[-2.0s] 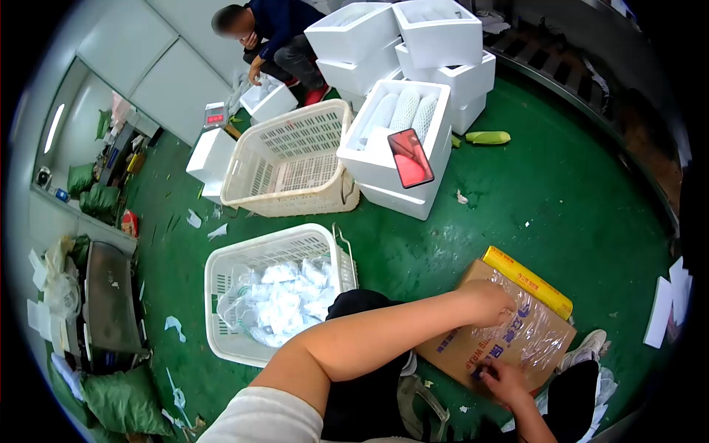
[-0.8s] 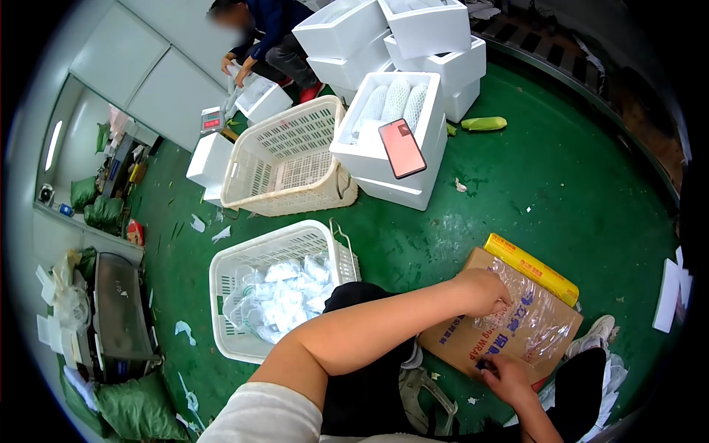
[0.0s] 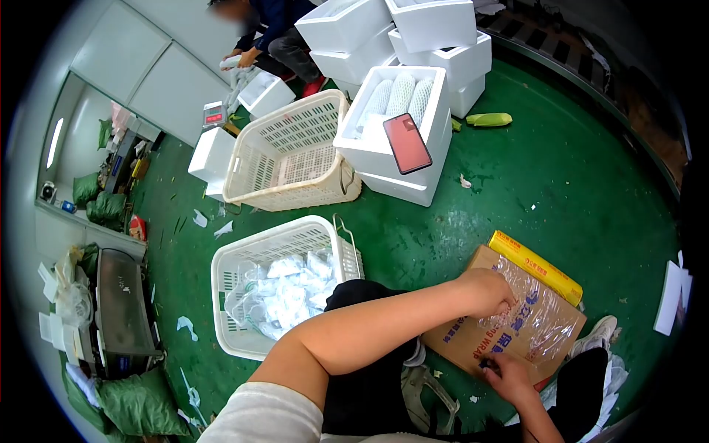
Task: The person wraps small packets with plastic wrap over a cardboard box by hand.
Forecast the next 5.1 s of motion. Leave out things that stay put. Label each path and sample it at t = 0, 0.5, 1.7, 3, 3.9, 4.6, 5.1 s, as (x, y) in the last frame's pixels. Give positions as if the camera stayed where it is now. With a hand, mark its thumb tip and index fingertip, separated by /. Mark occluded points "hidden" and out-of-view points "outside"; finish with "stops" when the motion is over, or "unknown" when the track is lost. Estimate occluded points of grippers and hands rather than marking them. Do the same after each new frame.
small white packet: hidden hidden hidden (531, 315) (515, 343) (504, 355) (503, 337)
clear plastic wrap sheet: (533, 313) (529, 309) (510, 301) (523, 306) (521, 306) (525, 305) (528, 304)
left hand: (502, 308)/(507, 305) (500, 304)/(509, 285) (500, 309)/(492, 295) (493, 311)/(493, 318) (505, 357)/(510, 345) (516, 343)/(515, 330) (513, 307)/(509, 310)
right hand: (486, 372)/(489, 358) (528, 350)/(531, 335) outside (533, 349)/(532, 361) (500, 373)/(509, 369) (504, 367)/(521, 326) (500, 349)/(521, 325)

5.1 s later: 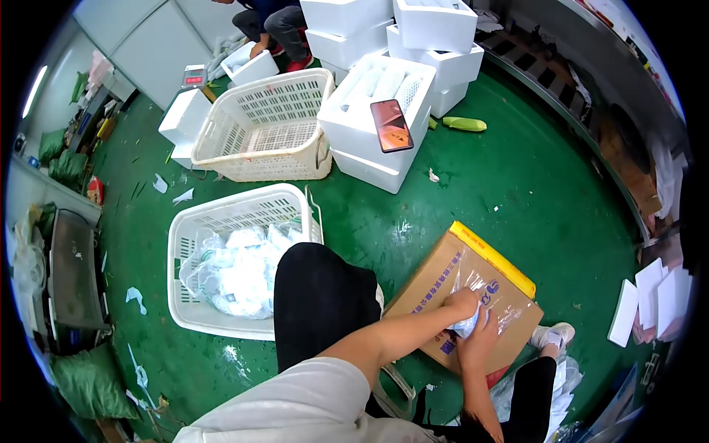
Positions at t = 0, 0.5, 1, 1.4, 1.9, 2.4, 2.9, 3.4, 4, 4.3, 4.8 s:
small white packet: (466, 320) (482, 325) (427, 397) (473, 381) (440, 389) (230, 297) hidden hidden hidden hidden hidden
small white packet: hidden hidden hidden hidden hidden hidden hidden (526, 402) (496, 289) (488, 295) (479, 316)
clear plastic wrap sheet: (485, 297) (486, 283) (492, 298) (485, 298) (484, 298) (484, 298) (484, 298) (479, 300) (484, 302) (480, 305) (476, 316)
left hand: (475, 294)/(470, 298) (495, 312)/(505, 308) (488, 317)/(506, 307) (484, 319)/(486, 307) (437, 345)/(451, 349) (227, 286)/(241, 280) (260, 193)/(251, 176) (448, 285)/(437, 275) (456, 292)/(449, 292) (454, 293)/(447, 291) (425, 302)/(417, 302)
right hand: (464, 331)/(486, 308) (478, 331)/(471, 317) (415, 400)/(407, 394) (485, 377)/(478, 371) (467, 402)/(481, 362) (541, 402)/(569, 383) (497, 432)/(510, 431) (516, 406)/(533, 403) (488, 317)/(518, 277) (512, 321)/(535, 318) (500, 372)/(496, 379)

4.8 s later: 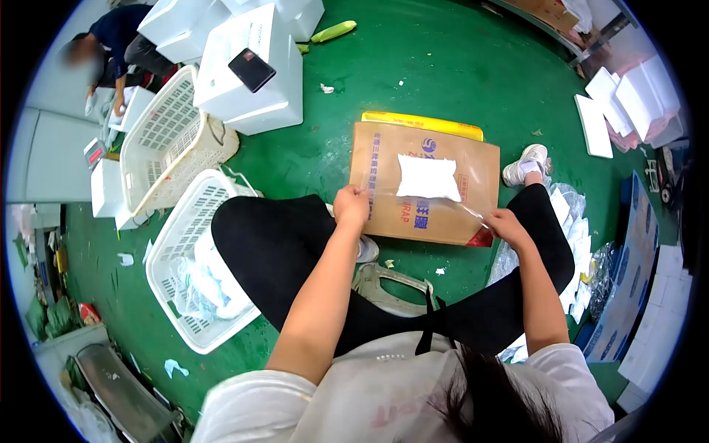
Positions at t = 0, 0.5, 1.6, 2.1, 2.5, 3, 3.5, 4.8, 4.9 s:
small white packet: (429, 177) (425, 179) (424, 175) (431, 196) (418, 267) (430, 307) (412, 305) hidden hidden
clear plastic wrap sheet: (429, 181) (428, 155) (424, 157) (418, 158) (430, 178) (424, 168) stops
left hand: (366, 191)/(360, 196) (414, 209)/(427, 183) (420, 151)/(417, 148) (440, 176)/(456, 169) (442, 181)/(458, 173) (425, 176)/(417, 156) (384, 283)/(392, 288) (356, 153)/(351, 147) (361, 163)/(356, 159)
right hand: (486, 220)/(487, 228) (430, 217)/(424, 184) (437, 181)/(429, 156) (428, 195)/(415, 187) (414, 269)/(416, 274) (436, 301)/(419, 302) (444, 295)/(438, 277) (555, 219)/(562, 189) (554, 212)/(563, 190)

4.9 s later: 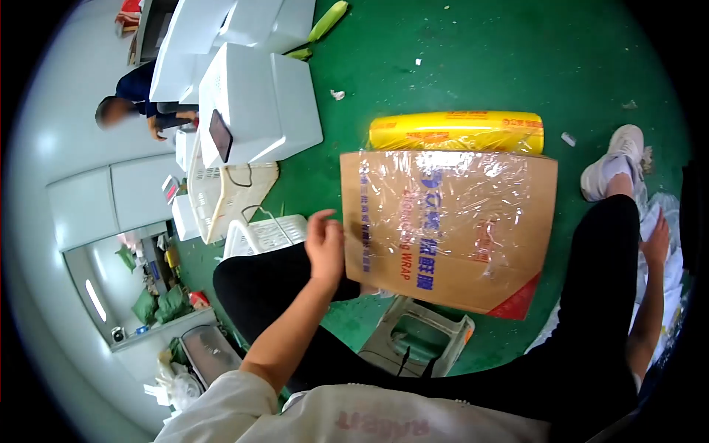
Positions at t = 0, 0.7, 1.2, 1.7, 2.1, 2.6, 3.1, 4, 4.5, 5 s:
small white packet: hidden (451, 201) (456, 199) (434, 250) (428, 230) (424, 236) (409, 242) (413, 355) (410, 384) (318, 386)
clear plastic wrap sheet: (445, 202) (448, 194) (464, 198) (451, 204) (453, 184) (445, 176) (439, 163) (462, 181) (453, 185) (453, 185)
left hand: (334, 222)/(332, 214) (375, 231)/(374, 233) (386, 235)/(391, 239) (369, 290)/(378, 279) (403, 271)/(410, 252) (407, 222)/(414, 209) (435, 190)/(442, 168) (439, 231)/(454, 201) (369, 358)/(384, 344) (269, 348)/(303, 342)
right hand: (648, 239)/(663, 208) (422, 247)/(401, 196) (481, 260)/(495, 264) (461, 261)/(460, 242) (447, 265)/(427, 228) (401, 266)/(387, 204) (402, 276)/(384, 228) (400, 351)/(418, 342) (372, 361)/(389, 347) (243, 431)/(244, 394)

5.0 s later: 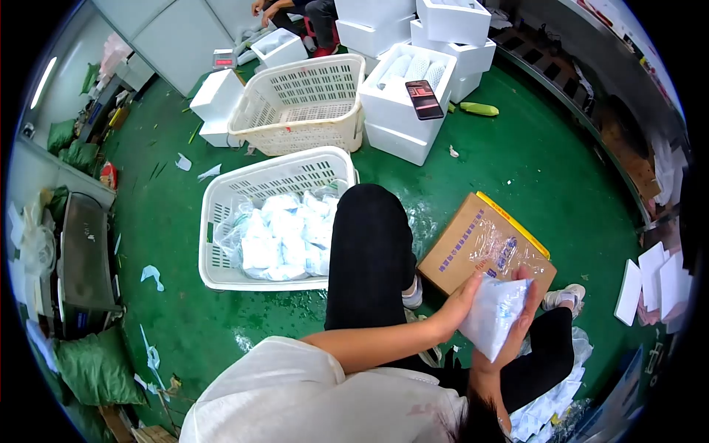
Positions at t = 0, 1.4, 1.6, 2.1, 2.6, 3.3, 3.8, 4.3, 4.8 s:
small white packet: hidden hidden (459, 425) (595, 356) (520, 248) (506, 279) (500, 267) (495, 271) (504, 259)
clear plastic wrap sheet: (501, 246) (501, 246) (501, 246) (504, 260) (503, 259) (510, 259) (511, 245) (506, 247) (510, 236)
left hand: (474, 271)/(489, 277) (480, 190)/(480, 183) (480, 221)/(480, 219) (480, 250)/(473, 243) (477, 251)/(477, 256) (479, 263)/(480, 261) (487, 282)/(505, 265) (502, 257)/(493, 253) (523, 253)/(526, 252)
right hand: (525, 321)/(533, 280) (457, 425)/(475, 421) (458, 427)/(475, 422) (595, 368)/(596, 360) (512, 264)/(537, 250) (541, 303)/(536, 311) (500, 286)/(507, 259) (500, 281)/(511, 258) (504, 270)/(502, 249)

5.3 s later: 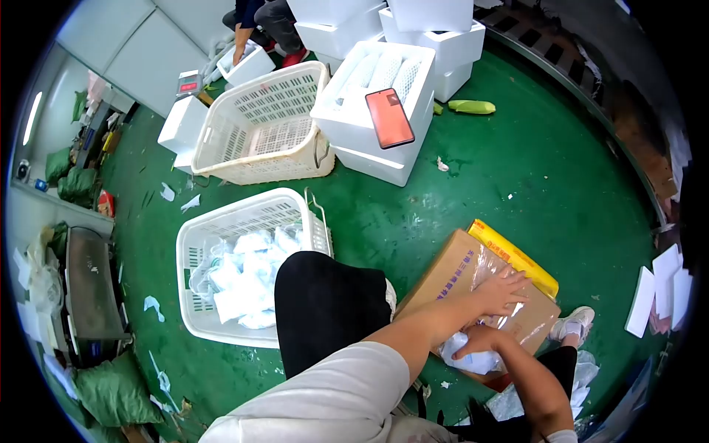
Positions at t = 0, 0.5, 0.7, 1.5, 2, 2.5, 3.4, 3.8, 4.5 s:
small white packet: (470, 353) (422, 412) (413, 417) (467, 412) (474, 383) (458, 360) hidden hidden hidden
left hand: (511, 316)/(528, 299) (502, 325)/(518, 312) (452, 381)/(468, 386) (479, 400)/(480, 374) (464, 342)/(474, 343) (445, 331)/(479, 339) (501, 316)/(525, 322) (409, 158)/(385, 163) (484, 210)/(496, 212)
right hand: (455, 360)/(458, 337) (409, 421)/(412, 407) (405, 426)/(407, 407) (486, 382)/(483, 373) (495, 405)/(518, 369) (475, 373)/(474, 342) (553, 378)/(565, 364) (568, 374)/(570, 369) (571, 395)/(586, 387)

